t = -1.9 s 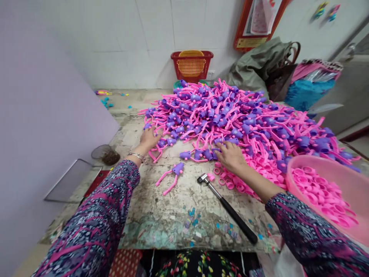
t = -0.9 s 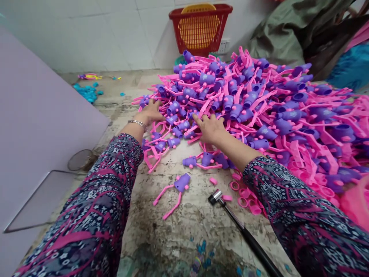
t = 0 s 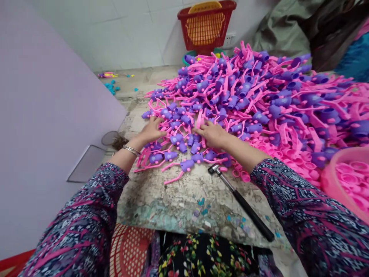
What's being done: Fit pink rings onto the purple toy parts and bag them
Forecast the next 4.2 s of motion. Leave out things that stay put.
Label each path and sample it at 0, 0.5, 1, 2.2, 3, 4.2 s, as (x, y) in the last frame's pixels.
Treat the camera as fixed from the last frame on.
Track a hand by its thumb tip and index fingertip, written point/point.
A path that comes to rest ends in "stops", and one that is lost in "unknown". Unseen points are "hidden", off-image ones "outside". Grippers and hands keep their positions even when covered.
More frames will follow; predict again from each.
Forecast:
purple toy part with pink legs: (186, 166) (186, 166) (190, 172) (213, 225) (199, 229) (202, 230)
bunch of purple and pink toy parts: (177, 129) (177, 144) (183, 148) stops
left hand: (166, 134)/(164, 120) (165, 147)/(163, 133) (189, 181)/(186, 171) (206, 243)/(204, 235) (196, 215)/(219, 236) (209, 239)/(205, 212)
right hand: (206, 142)/(192, 130) (240, 151)/(232, 137) (243, 176)/(241, 162) (222, 246)/(220, 230) (238, 182)/(238, 176) (216, 253)/(218, 230)

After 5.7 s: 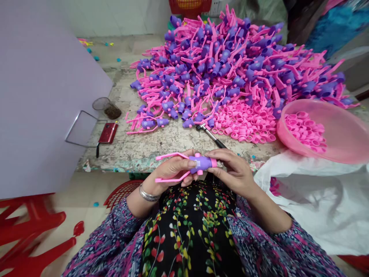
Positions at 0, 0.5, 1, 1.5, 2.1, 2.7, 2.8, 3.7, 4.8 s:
purple toy part with pink legs: (196, 164) (200, 168) (192, 164) (195, 163) (197, 168) (195, 168) (194, 168) (196, 173) (198, 173)
pink plastic ring: (213, 162) (217, 165) (209, 166) (207, 163) (209, 166) (217, 159) (217, 160) (223, 161) (222, 162)
left hand: (197, 163)/(198, 159) (192, 189)/(204, 161) (198, 169)/(199, 153) (199, 162)/(196, 179) (197, 166)/(199, 177) (195, 164)/(198, 178) (195, 164)/(198, 179) (194, 166)/(198, 183) (197, 167)/(202, 184)
right hand: (209, 169)/(206, 158) (212, 169)/(209, 163) (205, 169)/(200, 163) (203, 169)/(201, 158) (210, 171)/(203, 162) (223, 164)/(216, 153) (222, 165)/(215, 152) (226, 161)/(215, 154) (226, 164)/(216, 157)

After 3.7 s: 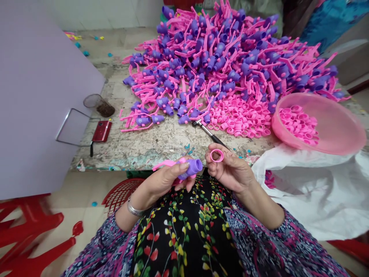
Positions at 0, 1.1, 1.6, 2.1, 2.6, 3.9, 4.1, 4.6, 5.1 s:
pink plastic ring: (217, 155) (216, 157) (213, 159) (214, 158) (208, 157) (202, 158) (204, 157) (207, 161) (206, 163)
left hand: (188, 161)/(193, 178) (191, 162)/(196, 179) (188, 161)/(195, 178) (191, 161)/(196, 178) (190, 160)/(195, 178) (187, 160)/(200, 164) (186, 158)/(197, 167) (191, 163)/(194, 182) (195, 164)/(188, 185)
right hand: (220, 155)/(209, 149) (220, 158)/(211, 151) (219, 160)/(213, 152) (218, 157)/(208, 152) (212, 151)/(204, 151) (201, 163)/(198, 153) (204, 161)/(202, 154) (212, 164)/(205, 155) (208, 168)/(205, 157)

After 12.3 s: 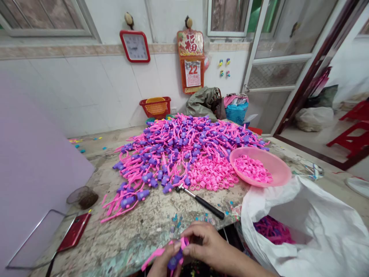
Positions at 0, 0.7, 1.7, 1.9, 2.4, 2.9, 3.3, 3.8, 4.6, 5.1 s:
purple toy part with pink legs: (175, 258) (178, 246) (178, 252) (178, 253) (180, 254) (180, 253) stops
pink plastic ring: (184, 244) (186, 238) (186, 243) (186, 243) (189, 243) (188, 244) (189, 243) (191, 235) (189, 242) (187, 241)
left hand: (181, 241)/(179, 248) (180, 239)/(181, 262) (179, 239)/(183, 264) (179, 242)/(183, 272) (182, 246)/outside (180, 245)/outside (182, 245)/outside (179, 243)/(184, 270) (182, 243)/(182, 271) (180, 244)/(183, 268)
right hand: (181, 254)/(179, 244) (186, 249)/(181, 235) (184, 253)/(181, 242) (185, 252)/(181, 243) (188, 254)/(182, 241) (187, 254)/(183, 245) (187, 253)/(184, 245) (190, 243)/(186, 233) (189, 250)/(183, 238) (187, 250)/(182, 241)

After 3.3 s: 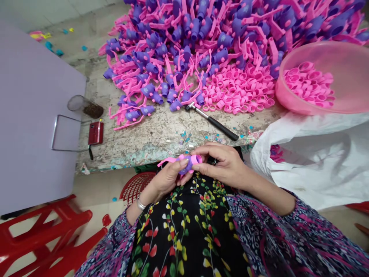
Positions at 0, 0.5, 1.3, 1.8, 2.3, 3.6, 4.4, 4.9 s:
pink plastic ring: (197, 159) (200, 153) (196, 158) (194, 157) stops
left hand: (188, 159)/(186, 178) (185, 157)/(189, 172) (188, 156)/(187, 172) (186, 156)/(188, 170) (186, 155)/(188, 174) (183, 151)/(186, 169) (184, 151)/(186, 168) (185, 155)/(184, 168)
right hand: (193, 167)/(190, 160) (198, 160)/(193, 151) (195, 164)/(190, 154) (193, 164)/(188, 156) (190, 166)/(187, 157) (188, 160)/(188, 153) (191, 161)/(186, 149) (192, 163)/(182, 149)

